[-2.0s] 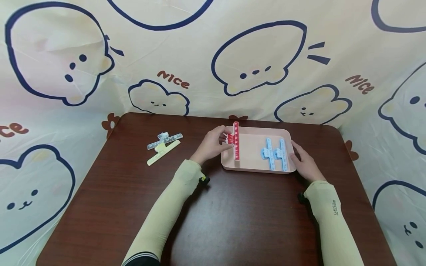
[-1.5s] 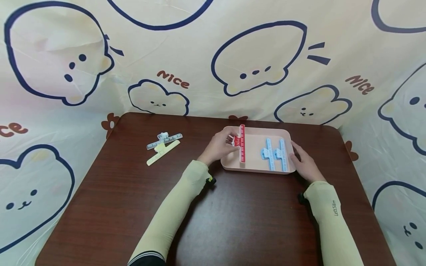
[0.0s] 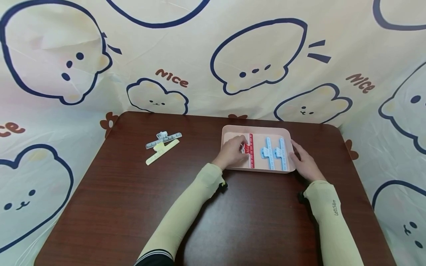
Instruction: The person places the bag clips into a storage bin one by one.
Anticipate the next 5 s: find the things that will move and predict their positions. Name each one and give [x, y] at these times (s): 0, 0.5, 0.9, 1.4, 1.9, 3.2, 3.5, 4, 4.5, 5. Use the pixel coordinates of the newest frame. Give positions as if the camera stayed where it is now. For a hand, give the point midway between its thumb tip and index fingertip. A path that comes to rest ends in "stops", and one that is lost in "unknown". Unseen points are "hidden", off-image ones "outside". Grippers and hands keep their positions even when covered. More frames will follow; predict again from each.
left hand: [244, 150] [246, 151] [247, 151] [249, 151] [250, 151] [250, 152] [250, 152] [251, 151] [244, 147] [212, 138]

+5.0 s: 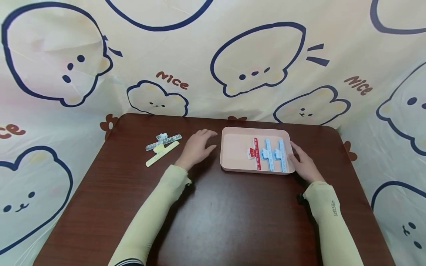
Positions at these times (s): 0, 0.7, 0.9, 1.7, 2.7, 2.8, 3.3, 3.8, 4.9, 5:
pale yellow-green bag clip: [162, 153] [169, 148] [167, 151] [166, 155] [169, 158] [169, 158] [170, 158] [175, 154] [192, 151] [194, 151]
left hand: [212, 140] [166, 149] [159, 150] [158, 153] [162, 155] [162, 156] [163, 157] [168, 153] [185, 150] [186, 150]

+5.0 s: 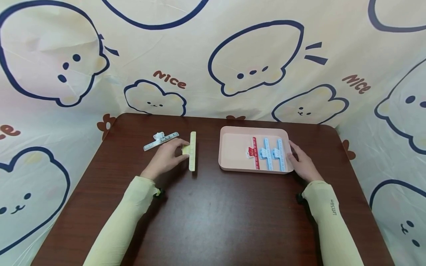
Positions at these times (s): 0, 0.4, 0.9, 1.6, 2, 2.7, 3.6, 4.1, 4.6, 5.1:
pale yellow-green bag clip: [192, 151] [196, 150] [205, 147] [221, 144] [229, 143] [237, 148] [240, 150] stops
left hand: [185, 150] [189, 150] [198, 147] [214, 143] [222, 142] [230, 148] [234, 151] stops

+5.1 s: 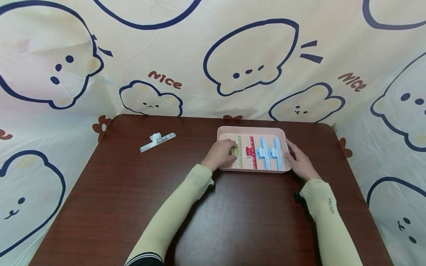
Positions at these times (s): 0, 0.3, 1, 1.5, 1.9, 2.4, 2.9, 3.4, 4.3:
black bag clip with white lettering: [157, 141] [157, 141] [157, 141] [157, 141] [157, 141] [157, 141] [159, 141] [158, 148] [162, 149]
left hand: [233, 152] [233, 152] [233, 152] [230, 144] [204, 134] [163, 133] [157, 139] [151, 145] [157, 149]

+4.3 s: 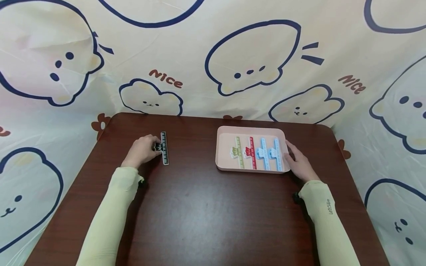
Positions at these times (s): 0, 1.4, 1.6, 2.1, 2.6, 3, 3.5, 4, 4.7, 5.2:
black bag clip with white lettering: [163, 148] [185, 148] [187, 148] [194, 148] [201, 146] [208, 146] [217, 146] [223, 147] [226, 147] [227, 149]
left hand: [156, 148] [178, 148] [180, 148] [187, 148] [194, 147] [200, 145] [209, 145] [216, 146] [219, 146] [219, 149]

